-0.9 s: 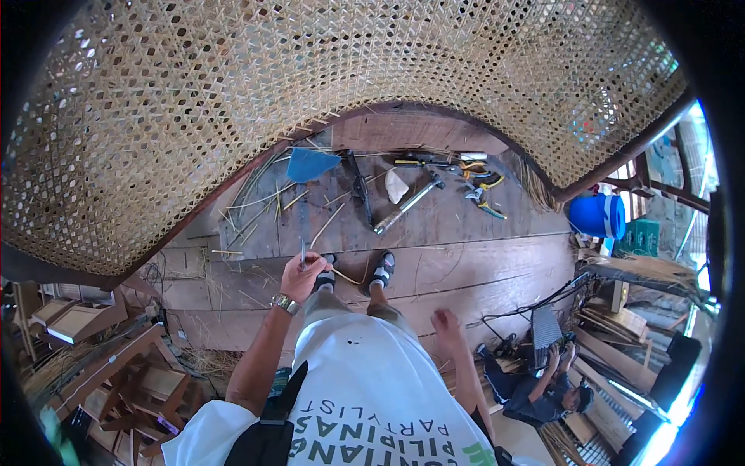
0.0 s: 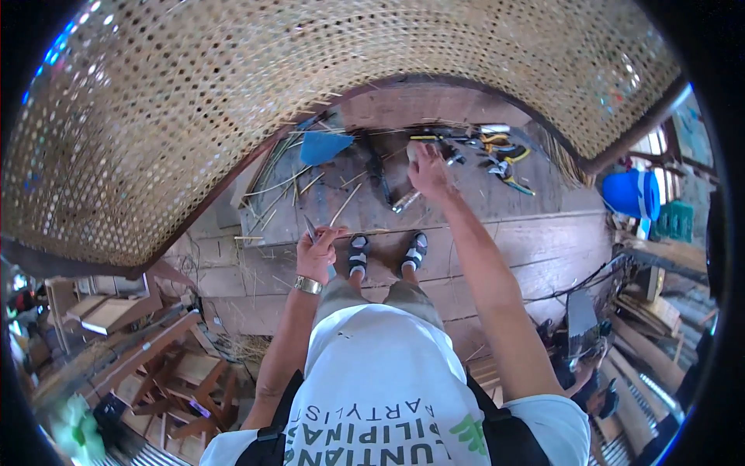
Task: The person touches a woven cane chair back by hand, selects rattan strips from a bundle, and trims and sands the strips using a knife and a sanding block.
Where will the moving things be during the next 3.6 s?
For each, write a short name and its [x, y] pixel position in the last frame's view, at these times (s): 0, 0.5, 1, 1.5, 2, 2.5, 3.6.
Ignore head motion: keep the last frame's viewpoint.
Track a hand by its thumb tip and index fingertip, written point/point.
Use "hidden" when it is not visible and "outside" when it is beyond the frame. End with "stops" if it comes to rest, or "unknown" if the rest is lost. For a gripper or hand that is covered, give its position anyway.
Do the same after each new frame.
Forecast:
small metal knife: [313, 234] [420, 232] [395, 258] [397, 281] [398, 303] hidden hidden
pale sanding block: [413, 153] [440, 256] [448, 273] [472, 306] [436, 311] [442, 312] [413, 250]
thin rattan strip: [359, 234] [469, 238] [427, 266] [401, 312] [446, 293] [399, 323] [369, 269]
left hand: [314, 232]/[311, 232] [425, 234]/[422, 233] [399, 260]/[391, 258] [275, 307]/[265, 301] [405, 309]/[394, 297] [367, 299]/[352, 298] [293, 300]/[294, 305]
right hand: [390, 164]/[394, 143] [427, 248]/[415, 238] [443, 255]/[431, 255] [466, 286]/[457, 288] [424, 286]/[414, 290] [437, 287]/[427, 288] [399, 230]/[395, 232]

